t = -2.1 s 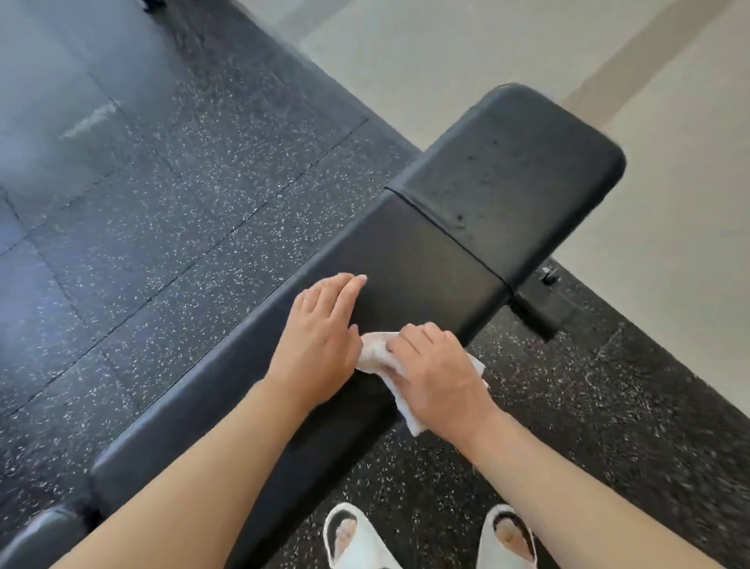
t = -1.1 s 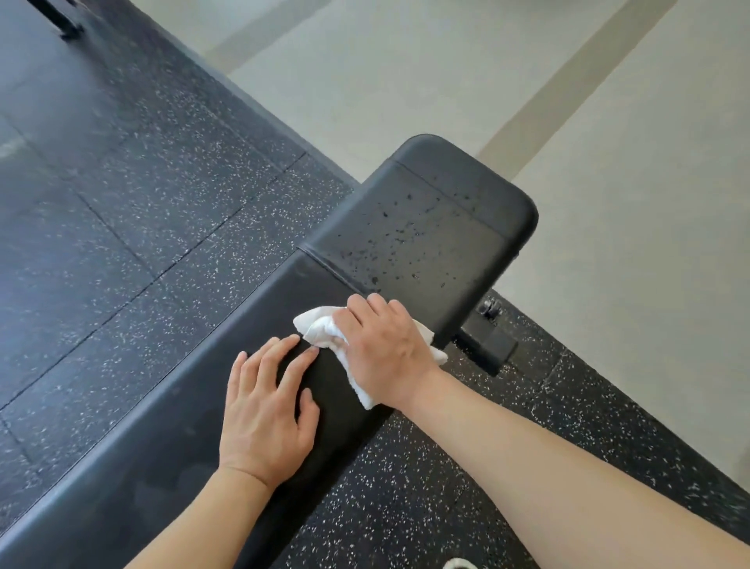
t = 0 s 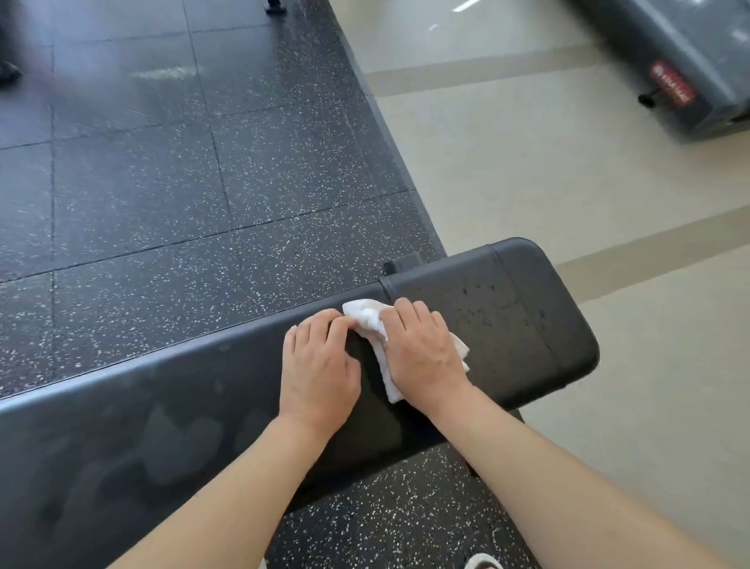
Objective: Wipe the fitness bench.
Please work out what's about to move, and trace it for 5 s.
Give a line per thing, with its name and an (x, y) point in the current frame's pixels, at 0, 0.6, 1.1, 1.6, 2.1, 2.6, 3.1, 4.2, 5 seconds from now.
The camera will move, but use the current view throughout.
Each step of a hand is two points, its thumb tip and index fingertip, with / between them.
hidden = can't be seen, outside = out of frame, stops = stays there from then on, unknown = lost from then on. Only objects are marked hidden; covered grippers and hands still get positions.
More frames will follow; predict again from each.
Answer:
white cleaning cloth: (383, 334) (427, 312) (433, 344) (406, 310) (432, 261) (492, 281) (422, 285) (500, 299) (459, 352)
left hand: (339, 360)/(347, 330) (379, 350)/(373, 322) stops
right hand: (389, 329)/(393, 328) (432, 306)/(435, 303) (437, 341)/(440, 339) (405, 303)/(410, 302) (430, 252)/(435, 253) (492, 276)/(495, 275) (428, 282)/(432, 279) (503, 296)/(510, 301) (463, 350)/(471, 352)

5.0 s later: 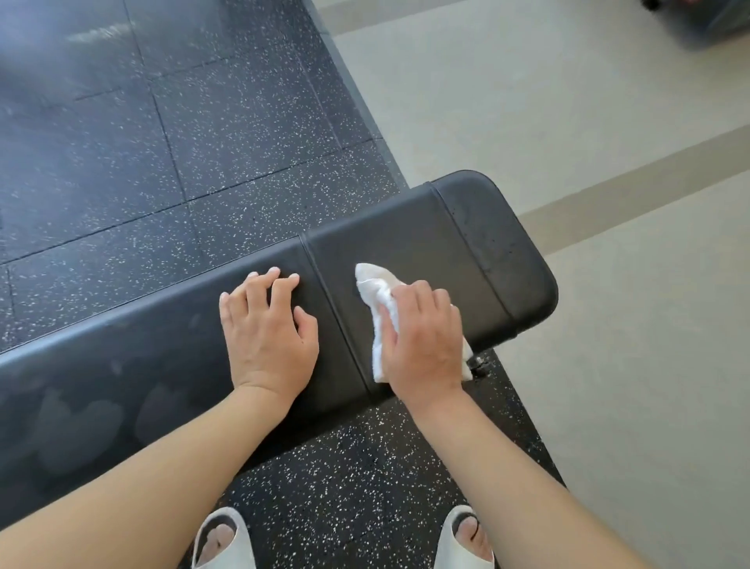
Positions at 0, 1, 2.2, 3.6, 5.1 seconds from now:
white cleaning cloth: (386, 307) (451, 205) (345, 221) (449, 172) (548, 266)
left hand: (295, 314)/(289, 285) (395, 253)/(384, 229) (399, 261)/(385, 232) (398, 256)/(385, 229) (397, 254)/(378, 228)
right hand: (390, 305)/(401, 307) (449, 195)/(459, 198) (317, 209)/(336, 216) (438, 162)/(441, 167) (555, 259)/(548, 261)

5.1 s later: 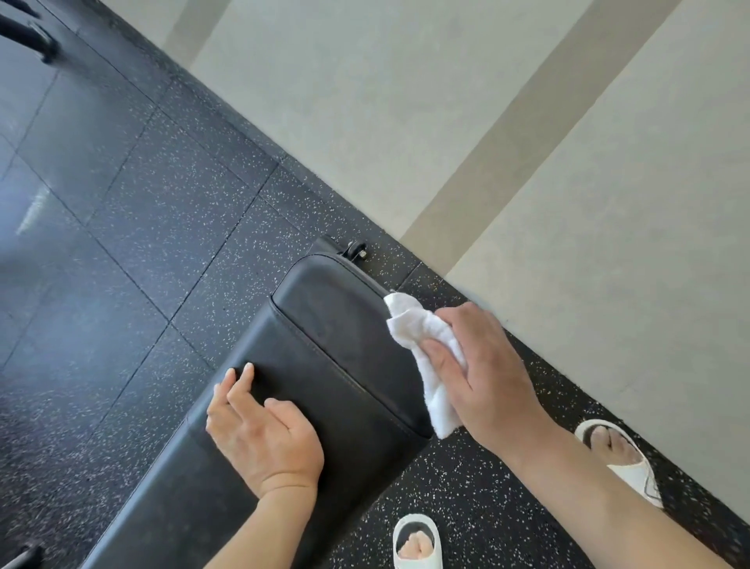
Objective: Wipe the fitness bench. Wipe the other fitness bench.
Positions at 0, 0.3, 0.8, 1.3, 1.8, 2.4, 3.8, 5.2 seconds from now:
white cleaning cloth: (429, 346) (386, 309) (356, 434) (443, 396) (403, 472) (394, 430) (494, 517) hidden
left hand: (269, 403)/(247, 373) (270, 402)/(253, 371) (286, 396)/(254, 367) (320, 417)/(334, 366) (332, 430)/(340, 374) (337, 427)/(334, 386) (347, 472)/(342, 413) unknown
right hand: (431, 338)/(432, 333) (386, 297)/(399, 295) (351, 432)/(368, 424) (457, 401)/(466, 395) (410, 475)/(417, 459) (405, 441)/(400, 433) (512, 525)/(508, 489) unknown

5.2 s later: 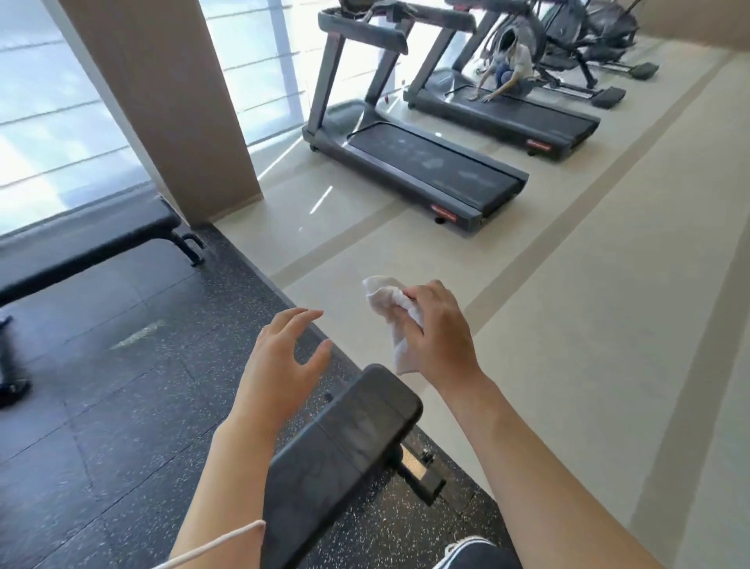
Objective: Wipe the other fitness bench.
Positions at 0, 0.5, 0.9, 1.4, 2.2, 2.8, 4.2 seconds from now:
white cleaning cloth: (398, 314) (442, 294) (417, 325) outside hidden hidden hidden
left hand: (327, 341)/(322, 311) (375, 324)/(369, 298) (322, 404)/(306, 374) outside unknown
right hand: (401, 308)/(405, 302) (435, 285)/(442, 284) (413, 315)/(413, 315) outside unknown

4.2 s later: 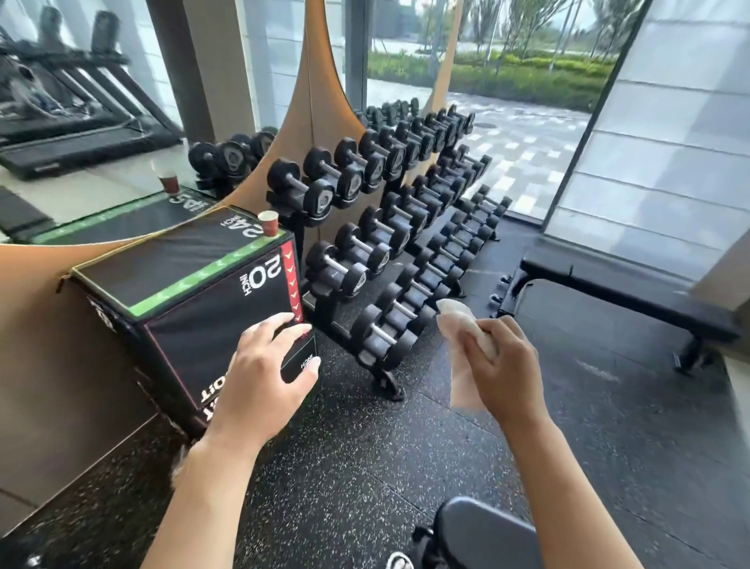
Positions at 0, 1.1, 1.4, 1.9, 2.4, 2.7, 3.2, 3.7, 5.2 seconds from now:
white cleaning cloth: (465, 341) (490, 228) (497, 205) (543, 206) (603, 198) (601, 200) (598, 176) (598, 160) (598, 159)
left hand: (314, 362)/(308, 328) (419, 219)/(417, 197) (432, 195)/(433, 176) (480, 186)/(481, 173) (544, 181)/(541, 172) (552, 180)/(551, 171) (565, 167)/(567, 157) (567, 164)/(569, 156) (571, 150)/(572, 148)
right hand: (464, 333)/(470, 332) (490, 221)/(493, 224) (496, 198)/(501, 203) (544, 200)/(548, 204) (604, 191)/(607, 197) (603, 194)/(606, 199) (595, 172)/(601, 176) (599, 155)/(602, 159) (597, 154)/(600, 159)

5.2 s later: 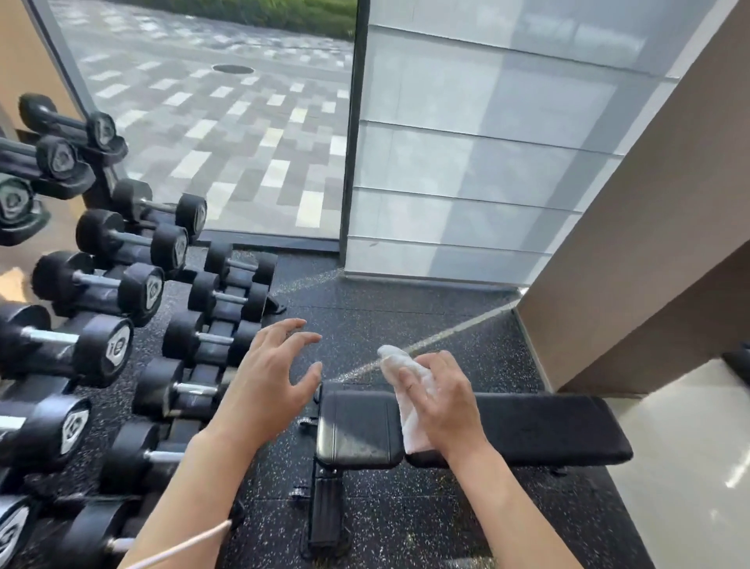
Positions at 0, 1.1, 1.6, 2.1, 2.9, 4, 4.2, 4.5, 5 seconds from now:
white cleaning cloth: (409, 385) (380, 383) (348, 398) (322, 428) (340, 432) (321, 394) (322, 432) (353, 445) (362, 397)
left hand: (318, 365)/(318, 337) (328, 387)/(327, 381) (321, 424)/(322, 416) (308, 439)/(310, 430) (324, 443)/(320, 431) (324, 456)/(320, 446) (316, 451)/(311, 436) (333, 425)/(331, 408) (339, 418)/(338, 406)
right hand: (401, 367)/(411, 371) (375, 377)/(381, 379) (345, 392)/(350, 394) (322, 426)/(320, 420) (339, 429)/(337, 424) (317, 389)/(322, 390) (324, 429)/(322, 422) (353, 443)/(350, 437) (361, 393)/(362, 392)

